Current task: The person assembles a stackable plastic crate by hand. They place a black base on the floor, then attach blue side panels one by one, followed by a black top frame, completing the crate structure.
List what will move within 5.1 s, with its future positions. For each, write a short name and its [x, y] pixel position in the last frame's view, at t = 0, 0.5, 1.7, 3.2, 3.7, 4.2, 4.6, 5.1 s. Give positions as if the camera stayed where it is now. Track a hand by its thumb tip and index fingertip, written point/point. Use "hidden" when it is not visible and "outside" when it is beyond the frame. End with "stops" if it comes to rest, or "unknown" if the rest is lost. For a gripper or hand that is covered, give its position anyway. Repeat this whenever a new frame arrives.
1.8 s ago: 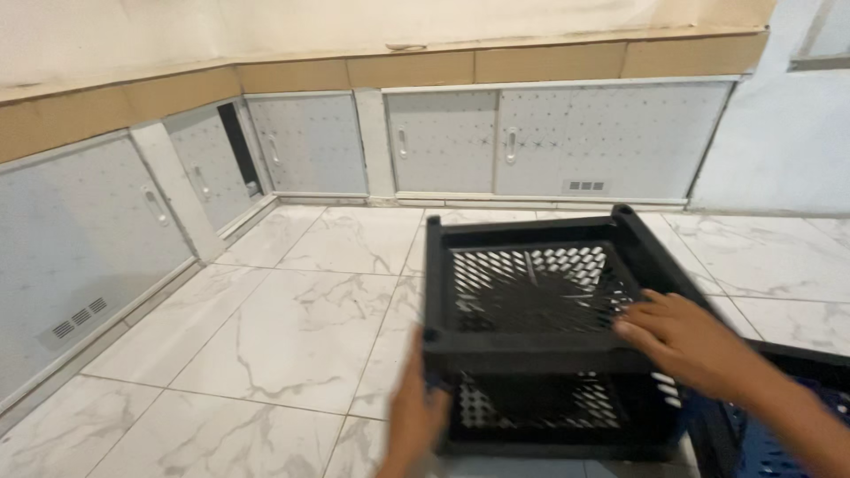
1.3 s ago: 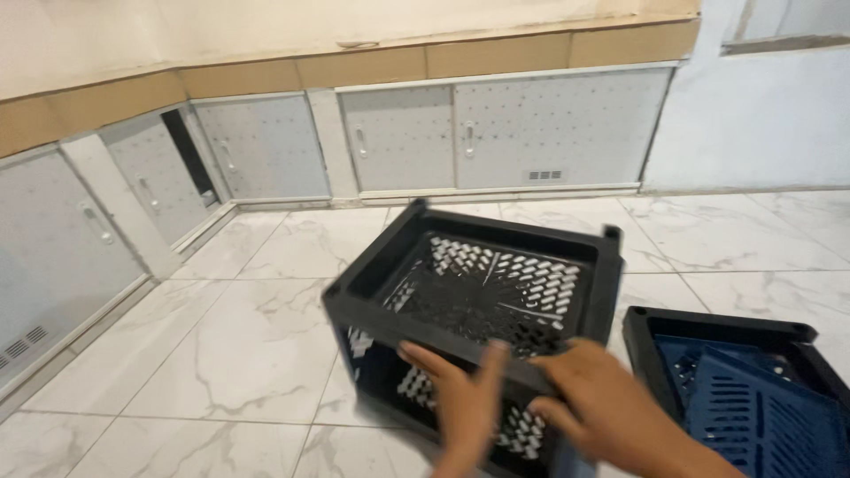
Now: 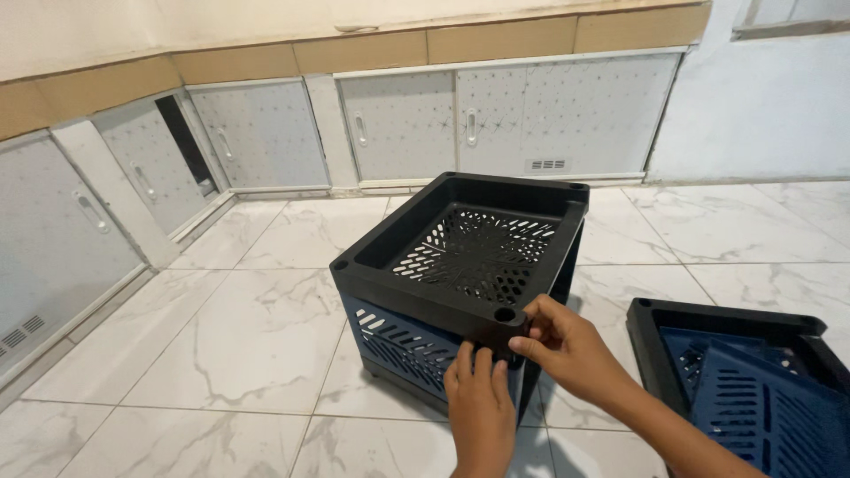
black and blue crate base: [462, 292] [461, 295] [473, 327] [471, 342] stops
blue slotted side panel: [768, 418] [768, 418] [768, 418] [768, 418] [768, 418] [754, 443] outside [747, 169]
left hand: [504, 365]/[492, 351] [496, 387]/[479, 368] [377, 393]/[323, 322] [675, 302]/[693, 219] [846, 476]/[800, 367] outside [819, 371]/[806, 342] [808, 234]/[771, 198]
right hand: [511, 345]/[525, 336] [513, 356]/[528, 330] [523, 384]/[500, 323] [674, 277]/[694, 211] [795, 409]/outside outside/[812, 458] outside [685, 303]/[735, 212]

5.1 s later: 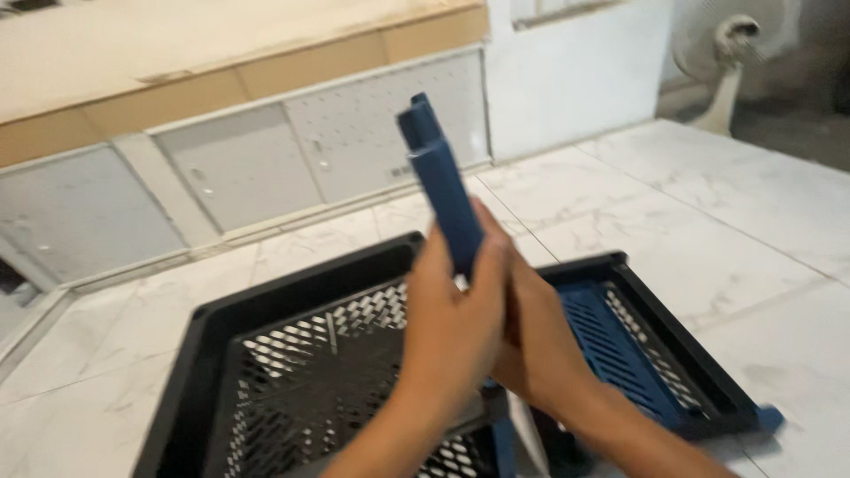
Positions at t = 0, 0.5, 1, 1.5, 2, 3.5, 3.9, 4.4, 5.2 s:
black and blue crate base: [325, 385] [325, 385] [329, 371] [323, 373] [319, 373] [274, 375] [267, 387] [347, 409] [337, 408]
blue slotted side panel: [445, 193] [437, 214] [437, 220] [431, 221] [439, 236] [394, 309] [397, 307] [350, 322] [336, 314]
left hand: [496, 238]/[482, 207] [443, 384]/[441, 341] [474, 424]/[460, 365] [472, 410]/[441, 317] [443, 424]/[463, 327] [350, 447]/[347, 418] [357, 455]/[349, 422] [236, 464]/[232, 425] [221, 404]/[190, 380]
right hand: [459, 306]/[481, 216] [495, 273]/[509, 215] [488, 292]/[502, 236] [479, 315]/[488, 265] [468, 323]/[489, 279] [229, 81]/[284, 141] [273, 244]/[307, 241] [225, 146]/[262, 128] [350, 246]/[369, 236]

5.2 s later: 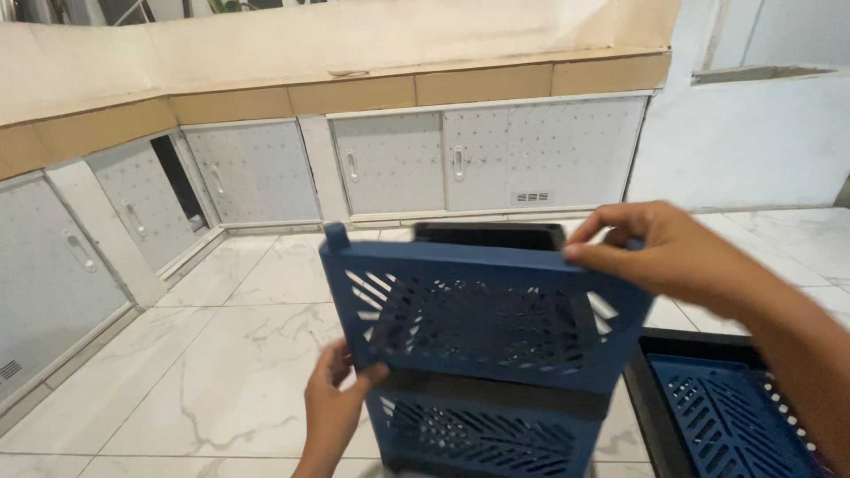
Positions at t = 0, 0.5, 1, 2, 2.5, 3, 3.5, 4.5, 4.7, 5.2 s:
black and blue crate base: [485, 405] [497, 371] [510, 356] [484, 352] stops
blue slotted side panel: [485, 316] [438, 305] [368, 307] [351, 284] stops
blue slotted side panel: [730, 422] [730, 422] [730, 422] [730, 422] [730, 422] [730, 422] outside outside [843, 147] [731, 160]
black perforated tray: [737, 412] [737, 412] [737, 412] [737, 412] [737, 412] [737, 412] outside [797, 418] stops
left hand: [382, 367]/[357, 337] [566, 446]/[449, 369] [405, 417]/[366, 347] [431, 359]/[354, 303] [726, 366]/[774, 281] outside outside [781, 379]/[750, 336] [749, 338]/[709, 311] [721, 344]/[689, 315]
right hand: [569, 255]/[574, 251] [552, 379]/[536, 362] [424, 421]/[426, 406] [523, 302]/[525, 243] [723, 324]/[727, 254] outside outside outside [773, 267]/[820, 165] [707, 191]/[724, 160]

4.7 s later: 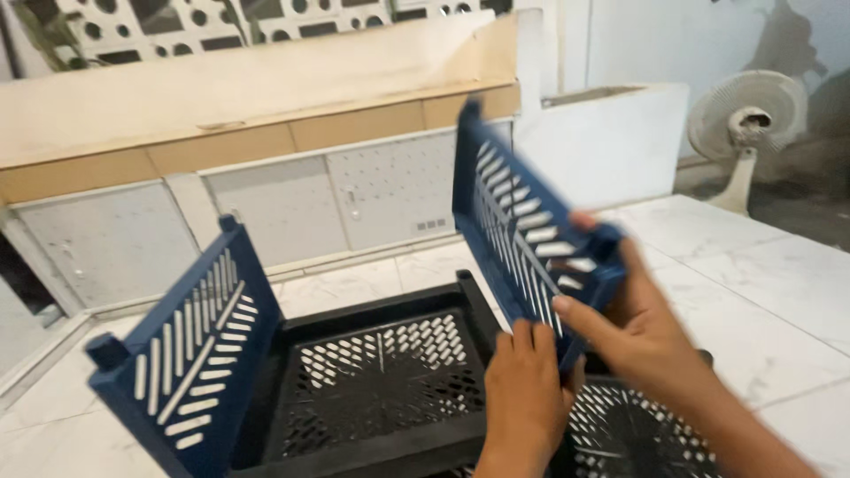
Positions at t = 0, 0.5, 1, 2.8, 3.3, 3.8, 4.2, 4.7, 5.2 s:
black and blue crate base: [379, 392] [379, 392] [379, 392] [354, 415] [310, 418] [234, 424] [117, 433] [221, 380] outside
blue slotted side panel: [206, 352] [206, 352] [206, 352] [181, 351] [162, 344] [133, 334] [96, 321] [204, 288] [380, 242]
blue slotted side panel: [525, 239] [461, 262] [456, 273] [487, 340] [351, 415] [292, 438] [224, 464] [292, 434] [267, 429]
left hand: [581, 360]/[548, 342] [561, 370]/[537, 347] [551, 373]/[531, 350] [496, 456]/[491, 442] unknown
right hand: [562, 308]/[579, 220] [509, 248]/[519, 219] [492, 254]/[505, 211] [408, 263]/[411, 259] [296, 350]/[327, 338] [257, 292]/[284, 287] [318, 288]/[317, 270] [424, 439]/[437, 395] [306, 269]/[338, 202]

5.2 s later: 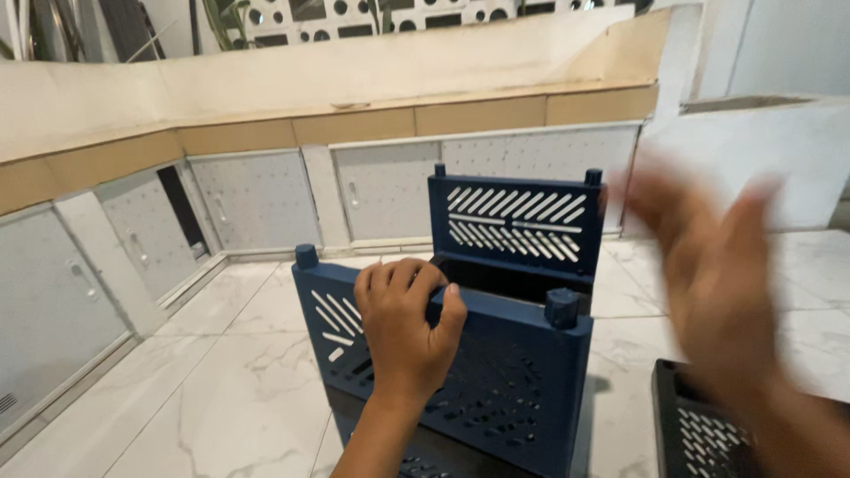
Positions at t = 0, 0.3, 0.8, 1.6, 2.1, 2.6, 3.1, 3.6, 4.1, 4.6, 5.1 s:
black and blue crate base: [471, 445] outside stops
blue slotted side panel: [515, 223] [483, 230] [483, 230] [483, 230] [483, 230] [483, 230] [483, 230] [483, 230] [483, 230] [483, 230] hidden
blue slotted side panel: [438, 372] [438, 361] [435, 363] [504, 376] [505, 362] [482, 393] stops
black perforated tray: [730, 438] [730, 438] [730, 438] [730, 438] [730, 438] [730, 438] [730, 438] outside outside outside [505, 198]
left hand: [456, 291]/[442, 292] [442, 288]/[438, 285] [438, 299]/[429, 278] [564, 377]/[511, 328] [554, 331]/[525, 281] [837, 314]/[811, 232] outside outside [837, 437]/[847, 388] [766, 304]/[770, 205] [448, 300]/[438, 215]
right hand: [498, 232]/[517, 175] [416, 232]/[446, 199] [360, 181]/[413, 139] [549, 135]/[526, 133] [541, 270]/[534, 261] outside/[842, 234] outside outside outside [844, 316]/outside [484, 302]/[522, 224]

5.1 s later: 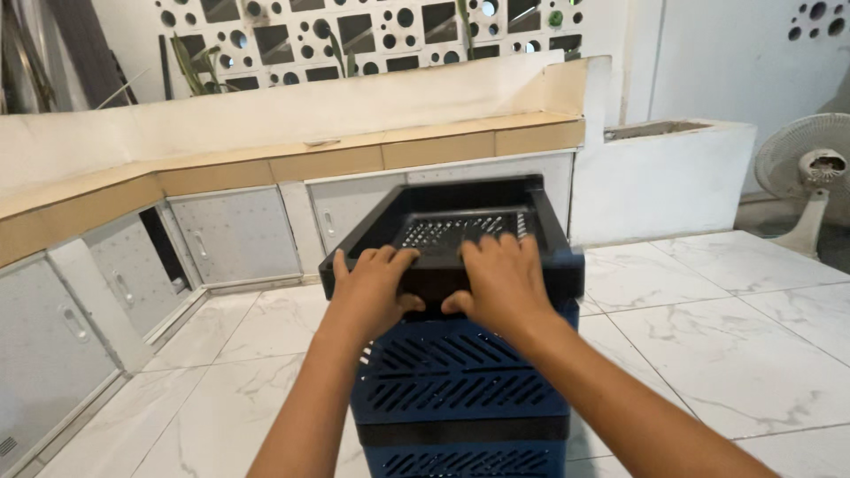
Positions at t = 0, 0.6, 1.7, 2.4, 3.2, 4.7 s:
black and blue crate base: [462, 449] [462, 449] [469, 408] [459, 418] [447, 395] [447, 395]
blue slotted side panel: hidden hidden [564, 321] hidden hidden [591, 287]
blue slotted side panel: [462, 372] [460, 366] [329, 341] [329, 380] [338, 429] [338, 429]
black perforated tray: [458, 239] [448, 241] [481, 256] [451, 269] [457, 293] [424, 226]
left hand: [425, 307]/[416, 252] [410, 312]/[331, 314] [391, 388]/[337, 291] [362, 390]/[305, 340] [352, 307]/[389, 319] [330, 285]/[303, 286]
right hand: [447, 306]/[468, 256] [572, 293]/[546, 299] [555, 287]/[559, 262] [472, 364]/[457, 304] [619, 205]/[650, 196] [532, 230]/[532, 251]

